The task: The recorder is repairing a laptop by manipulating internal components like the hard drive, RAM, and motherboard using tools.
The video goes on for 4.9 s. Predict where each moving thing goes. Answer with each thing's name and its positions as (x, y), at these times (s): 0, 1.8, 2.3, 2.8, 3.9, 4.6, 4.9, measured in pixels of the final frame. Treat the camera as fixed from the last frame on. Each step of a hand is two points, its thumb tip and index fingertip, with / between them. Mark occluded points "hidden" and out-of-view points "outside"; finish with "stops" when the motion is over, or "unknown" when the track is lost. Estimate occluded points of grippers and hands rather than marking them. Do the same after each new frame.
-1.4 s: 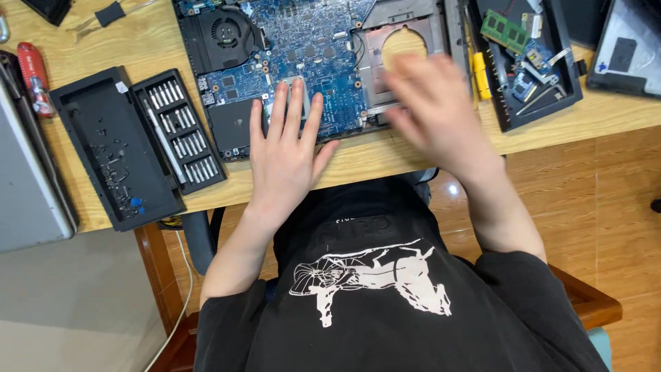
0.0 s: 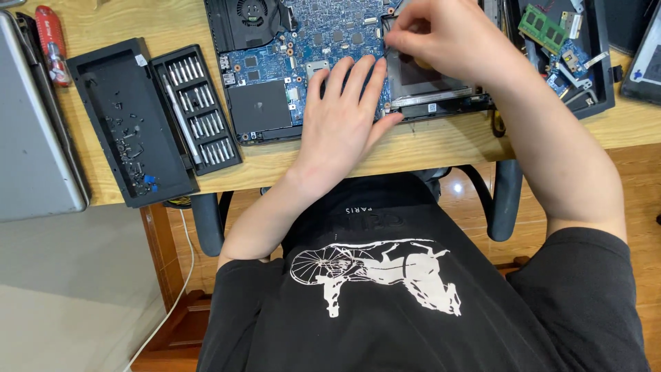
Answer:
left hand: (399, 117)/(379, 62) (403, 90)/(376, 41) (403, 90)/(375, 39) (403, 91)/(376, 41) (404, 91)/(377, 43) (398, 96)/(376, 56) (396, 101)/(375, 62)

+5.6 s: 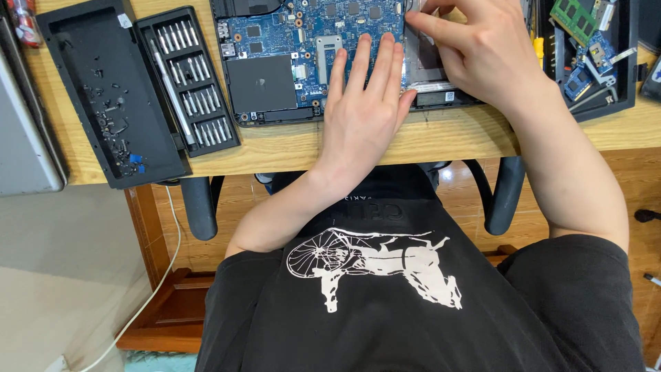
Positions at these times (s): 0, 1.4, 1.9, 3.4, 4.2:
left hand: (411, 90)/(394, 45) (454, 194)/(468, 190) (506, 206)/(527, 209) (380, 118)/(383, 71) (312, 116)/(296, 84)
right hand: (453, 37)/(420, 23) (311, 143)/(304, 125) (366, 211)/(358, 196) (614, 43)/(616, 24) (613, 70)/(633, 49)

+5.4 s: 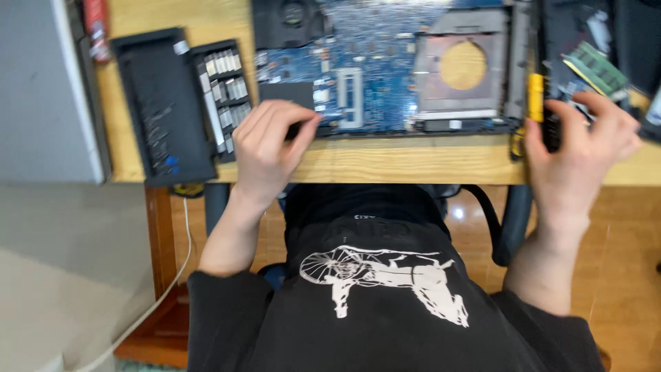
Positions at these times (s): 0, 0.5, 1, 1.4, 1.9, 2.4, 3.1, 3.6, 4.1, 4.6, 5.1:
yellow and black toothbrush: (525, 109) (535, 117) (616, 78) (415, 164) (444, 84) (411, 78) (485, 42) (459, 54) (456, 55) (430, 73) (395, 93)
left hand: (314, 115)/(304, 119) (361, 135)/(357, 120) (375, 144)/(380, 119) (355, 146)/(363, 121) (353, 117)/(351, 96) (378, 142)/(366, 90) stops
right hand: (538, 141)/(551, 126) (528, 156)/(542, 155) (614, 131)/(611, 113) (441, 179)/(433, 165) (449, 128)/(446, 103) (425, 120)/(410, 90) (462, 93)/(452, 63) (451, 100)/(443, 72) (439, 111)/(431, 79) (428, 117)/(417, 91) (415, 115)/(400, 85)

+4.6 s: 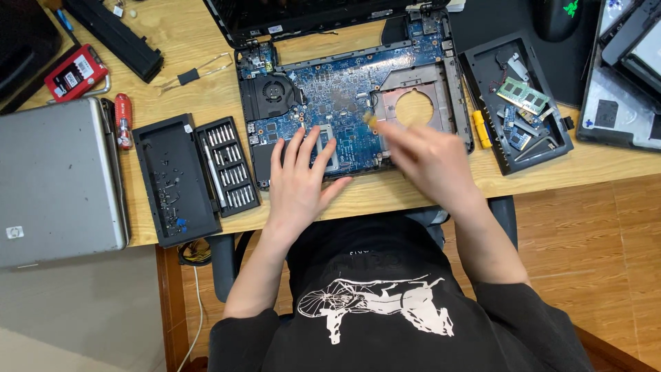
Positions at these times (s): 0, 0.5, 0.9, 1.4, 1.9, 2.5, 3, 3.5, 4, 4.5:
yellow and black toothbrush: (370, 121) (348, 139) (350, 104) (333, 100) (330, 99) (344, 87) (349, 108) (338, 145) (323, 138) (324, 138)
left hand: (348, 180)/(330, 141) (350, 181)/(331, 141) (349, 180)/(341, 154) (346, 179)/(345, 160) stops
right hand: (383, 155)/(368, 136) (371, 154)/(353, 133) (365, 129)/(349, 106) (351, 119)/(339, 97) (349, 123)/(337, 98) (356, 118)/(341, 97) (364, 131)/(352, 112) (364, 152)/(347, 132) (346, 152)/(329, 134) (348, 152)/(332, 133)

